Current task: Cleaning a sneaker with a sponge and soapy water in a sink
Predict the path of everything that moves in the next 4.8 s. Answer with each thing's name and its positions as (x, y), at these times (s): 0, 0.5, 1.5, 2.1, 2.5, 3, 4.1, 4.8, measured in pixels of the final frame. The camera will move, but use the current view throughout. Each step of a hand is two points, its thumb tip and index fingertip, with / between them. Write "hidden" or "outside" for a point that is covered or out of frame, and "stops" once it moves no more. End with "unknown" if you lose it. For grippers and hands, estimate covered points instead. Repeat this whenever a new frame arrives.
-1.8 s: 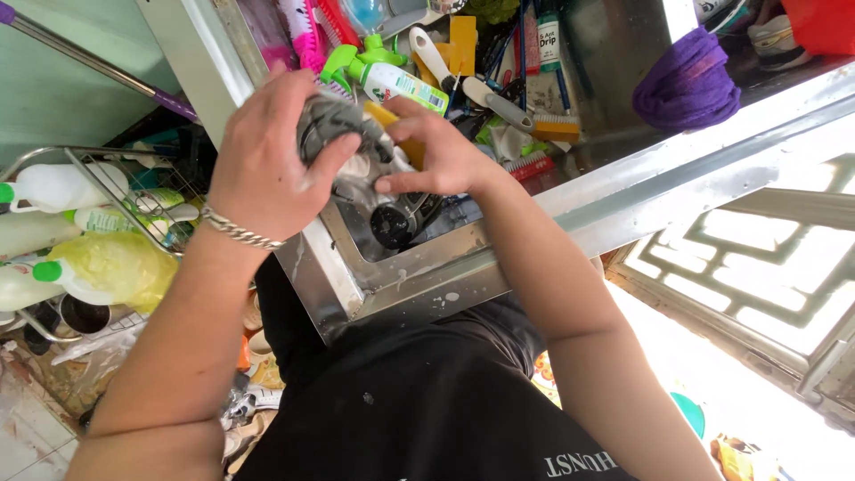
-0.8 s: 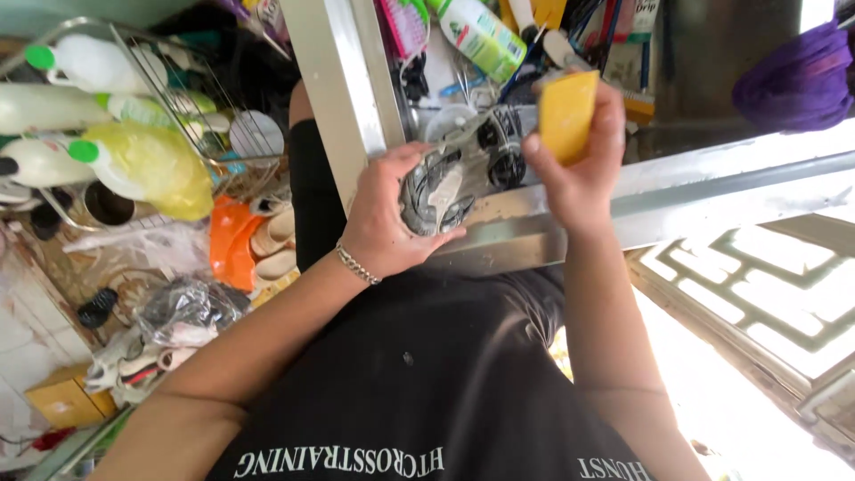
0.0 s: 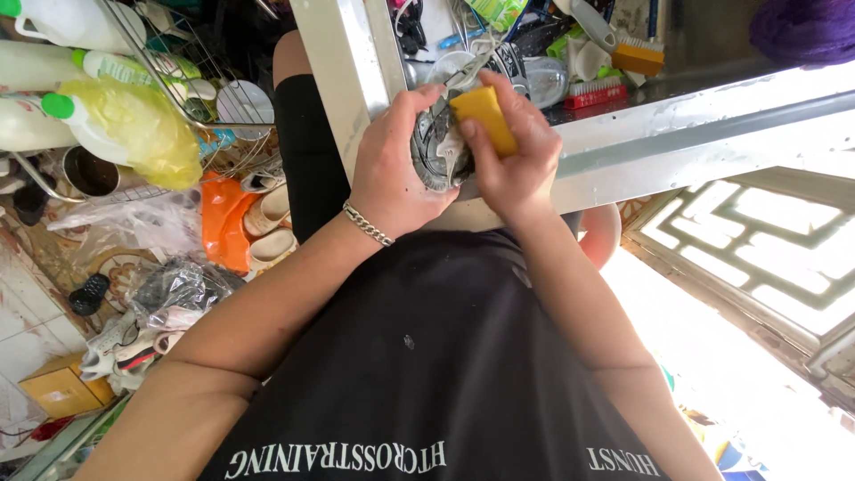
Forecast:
yellow scrub brush: (484, 120) (476, 134) (475, 134) (473, 141) (469, 131) (467, 146) (462, 135) (474, 158)
left hand: (458, 179)/(437, 100) (458, 178)/(437, 102) (456, 178)/(437, 106) (455, 180)/(435, 106) (455, 178)/(431, 113) (456, 176)/(435, 107) (459, 156)/(433, 103) (463, 169)/(432, 117)
right hand: (467, 123)/(482, 81) (464, 132)/(475, 90) (463, 135)/(467, 92) (462, 139)/(467, 97) (462, 131)/(464, 90) (459, 138)/(468, 99) (462, 139)/(462, 95) (463, 155)/(475, 116)

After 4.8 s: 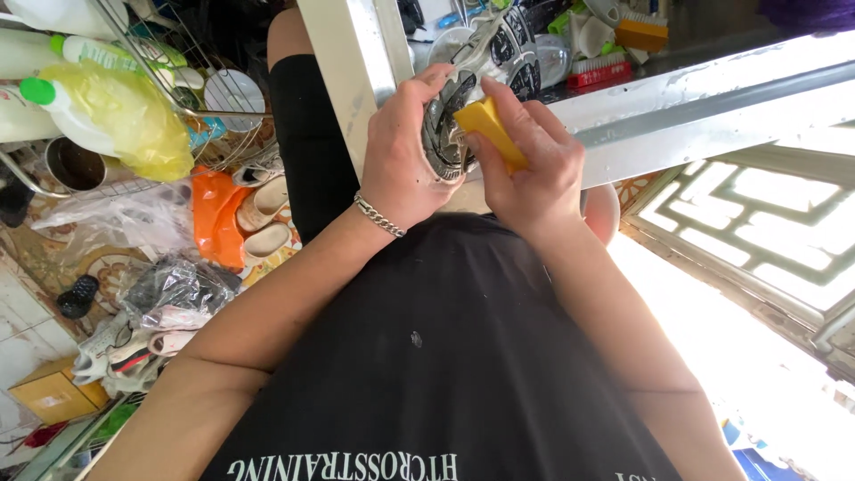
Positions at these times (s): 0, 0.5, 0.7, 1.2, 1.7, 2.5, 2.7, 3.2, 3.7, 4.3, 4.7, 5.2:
yellow scrub brush: (488, 131) (493, 126) (479, 131) (499, 110) (470, 83) (489, 91) (485, 123) (501, 108) (458, 100) (451, 106) (508, 110) (498, 96)
left hand: (473, 146)/(441, 90) (472, 162)/(444, 85) (469, 149)/(441, 84) (477, 159)/(442, 85) (477, 140)/(442, 85) (475, 154)/(438, 87) (468, 158)/(442, 81) (474, 160)/(440, 88) (472, 132)/(436, 84) (476, 127)/(439, 82) (473, 156)/(439, 86) (472, 159)/(440, 78)
right hand: (475, 129)/(489, 85) (481, 124)/(501, 76) (472, 130)/(485, 93) (487, 111)/(508, 66) (494, 94)/(484, 59) (481, 91)/(499, 46) (475, 121)/(487, 77) (486, 108)/(505, 59) (479, 108)/(469, 73) (478, 103)/(461, 73) (491, 110)/(514, 65) (485, 97)/(505, 49)

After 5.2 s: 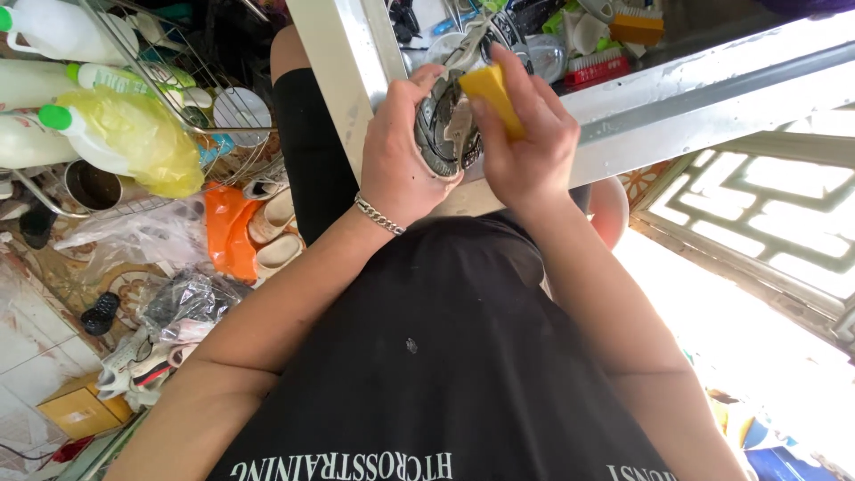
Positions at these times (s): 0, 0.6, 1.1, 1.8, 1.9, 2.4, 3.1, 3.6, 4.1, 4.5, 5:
yellow scrub brush: (490, 99) (485, 109) (461, 112) (474, 114) (468, 113) (474, 123) (472, 117) (498, 117) (489, 106) (531, 76) (530, 91)
left hand: (470, 162)/(433, 84) (470, 157)/(431, 90) (473, 145)/(429, 84) (465, 166)/(430, 90) (464, 168)/(430, 86) (467, 172)/(431, 94) (463, 171)/(429, 91) (468, 166)/(430, 90) (466, 168)/(428, 93) (468, 160)/(429, 99) (463, 179)/(464, 100)
right hand: (478, 101)/(494, 53) (477, 108)/(496, 62) (484, 121)/(462, 88) (474, 114)/(477, 79) (471, 111)/(471, 80) (474, 127)/(475, 93) (475, 120)/(476, 86) (483, 118)/(494, 74) (475, 109)/(485, 65) (522, 77)/(533, 37) (505, 109)/(546, 45)

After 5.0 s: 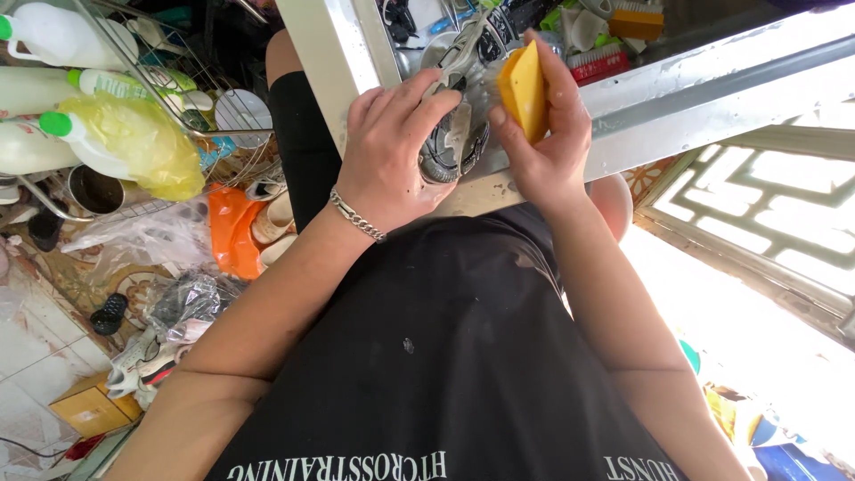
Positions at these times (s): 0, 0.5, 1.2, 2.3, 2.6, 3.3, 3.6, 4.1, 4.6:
white and grey sneaker: (461, 96) (459, 95) (453, 92) (450, 99) (446, 95) (458, 61) (457, 57) (452, 93) (445, 92)
yellow scrub brush: (521, 91) (502, 92) (488, 91) (476, 82) (477, 70) (440, 100) (441, 101) (486, 63) (456, 80)
left hand: (457, 180)/(454, 101) (454, 161)/(450, 104) (449, 162)/(446, 109) (452, 175)/(427, 78) (450, 172)/(427, 77) (454, 168)/(427, 80) stops
right hand: (496, 110)/(536, 45) (488, 109)/(514, 57) (476, 107)/(500, 56) (457, 110)/(462, 84) (453, 107)/(456, 71) (439, 120)/(436, 88) (437, 118)/(438, 84) (455, 99)/(459, 77) (447, 115)/(443, 86)

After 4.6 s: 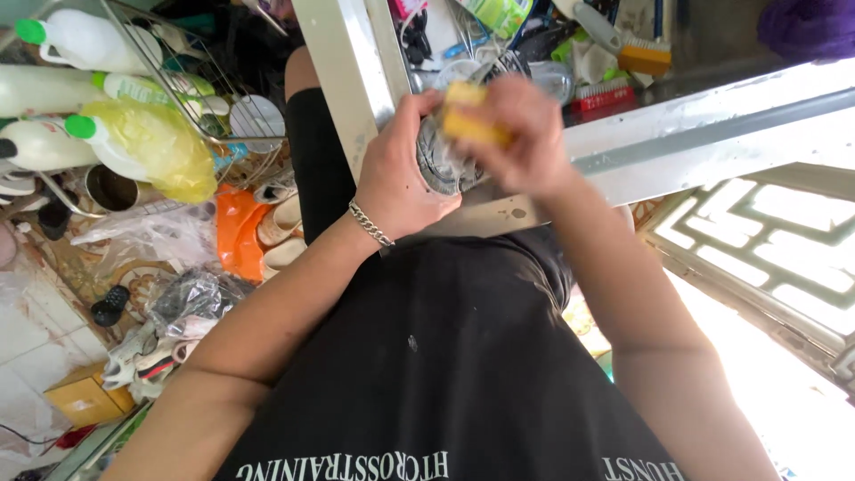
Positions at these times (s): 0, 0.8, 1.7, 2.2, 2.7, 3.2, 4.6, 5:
white and grey sneaker: (460, 126) (477, 99) (469, 97) (405, 63) (405, 61) (424, 72) (441, 103) (455, 124)
yellow scrub brush: (472, 118) (450, 155) (621, 23) (517, 82) (457, 116) (561, 22) (581, 15) (590, 43)
left hand: (461, 193)/(440, 110) (458, 187)/(438, 112) (447, 181)/(413, 82) (406, 134)/(360, 92) (406, 147)/(359, 99) (405, 162)/(364, 118) (402, 182)/(380, 143) (452, 225)/(474, 170)
right hand: (461, 150)/(458, 122) (440, 173)/(444, 147) (602, 23)/outside (444, 110)/(439, 112) (454, 119)/(470, 109) (560, 44)/outside (580, 33)/outside (642, 41)/(592, 31)

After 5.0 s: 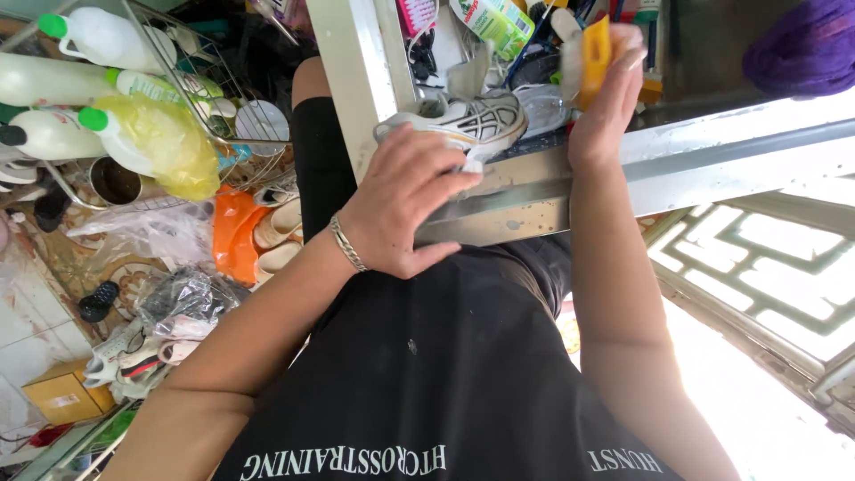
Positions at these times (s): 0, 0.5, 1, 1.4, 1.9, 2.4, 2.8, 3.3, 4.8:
white and grey sneaker: (457, 130) (467, 142) (463, 148) (464, 145) (463, 151) (463, 150) (461, 152) (420, 172) (396, 167)
yellow scrub brush: (588, 61) (485, 184) (498, 180) (477, 190) (493, 157) (487, 183) (479, 183) (506, 121) (495, 107)
left hand: (450, 226)/(473, 174) (475, 207)/(459, 120) (472, 204)/(458, 130) (473, 204)/(457, 133) (476, 218)/(454, 133) (462, 221)/(453, 136) (469, 218)/(442, 143) (427, 249)/(389, 162) (374, 238)/(338, 158)
right hand: (635, 62)/(590, 51) (503, 142)/(516, 172) (511, 143)/(523, 174) (496, 143)/(515, 175) (500, 126)/(511, 157) (495, 145)/(511, 177) (494, 141)/(511, 172) (519, 89)/(527, 118) (491, 70)/(508, 98)

